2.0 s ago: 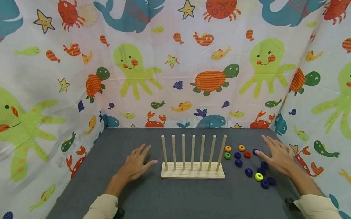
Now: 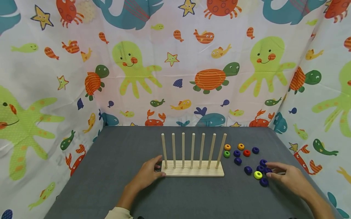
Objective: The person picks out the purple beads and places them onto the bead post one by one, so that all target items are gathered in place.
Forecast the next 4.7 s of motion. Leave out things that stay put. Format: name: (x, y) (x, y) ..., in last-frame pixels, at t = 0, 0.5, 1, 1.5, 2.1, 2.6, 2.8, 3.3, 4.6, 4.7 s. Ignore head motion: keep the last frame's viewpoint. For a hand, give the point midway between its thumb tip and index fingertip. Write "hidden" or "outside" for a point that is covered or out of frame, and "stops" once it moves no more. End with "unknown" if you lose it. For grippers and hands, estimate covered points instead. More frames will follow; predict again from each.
purple bead: (267, 172) (256, 162) (246, 160) (235, 158) (220, 152) (206, 147) (199, 146) (185, 141) (166, 136) (165, 135)
right hand: (265, 168) (253, 162) (243, 159) (234, 157) (220, 153) (207, 147) (201, 147) (187, 141) (168, 136) (167, 135)

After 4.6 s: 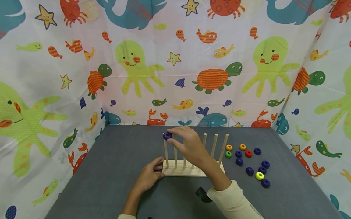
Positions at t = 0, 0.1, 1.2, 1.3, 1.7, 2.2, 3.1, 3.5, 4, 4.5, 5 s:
purple bead: (167, 136) (167, 135) (168, 165) stops
right hand: (169, 136) (169, 135) (167, 132) (168, 132) (175, 130) (191, 132) (224, 142) (237, 146) (250, 150) (258, 154) (262, 163)

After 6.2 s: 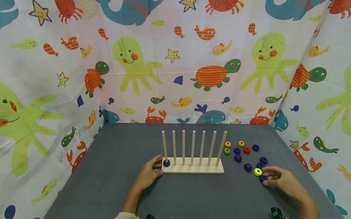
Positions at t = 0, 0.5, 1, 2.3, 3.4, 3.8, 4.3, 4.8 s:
purple bead: (263, 179) (264, 177) (262, 171) (237, 155) (219, 144) (205, 142) (188, 142) (179, 137)
right hand: (262, 174) (262, 173) (258, 167) (236, 153) (219, 144) (205, 142) (190, 143) (181, 138)

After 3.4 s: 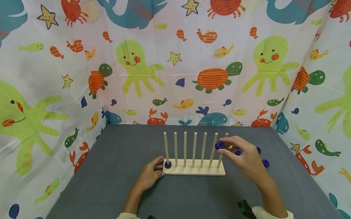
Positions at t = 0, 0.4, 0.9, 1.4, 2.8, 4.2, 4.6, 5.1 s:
purple bead: (220, 145) (206, 143) (190, 143) (180, 139) (166, 132) (168, 161) stops
right hand: (220, 146) (207, 144) (192, 144) (182, 139) (167, 132) (223, 137) (234, 143) (246, 149)

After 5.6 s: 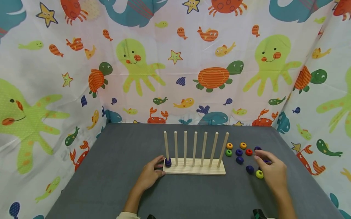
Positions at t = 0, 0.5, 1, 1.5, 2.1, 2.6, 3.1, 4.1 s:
purple bead: (262, 168) (262, 168) (262, 168) (262, 168) (261, 168) (261, 163) (255, 156) (244, 142)
right hand: (255, 152) (263, 156) (264, 162) (265, 166) (262, 165) (261, 160) (252, 154) (243, 141)

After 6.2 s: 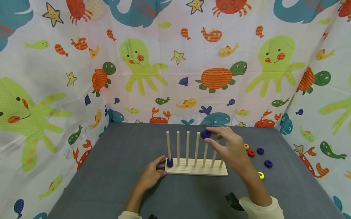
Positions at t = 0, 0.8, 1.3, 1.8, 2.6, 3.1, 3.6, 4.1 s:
purple bead: (206, 134) (187, 135) (177, 134) (171, 134) (168, 132) (170, 157) stops
right hand: (208, 135) (190, 136) (179, 135) (173, 134) (169, 131) (174, 130) (196, 131) (220, 134)

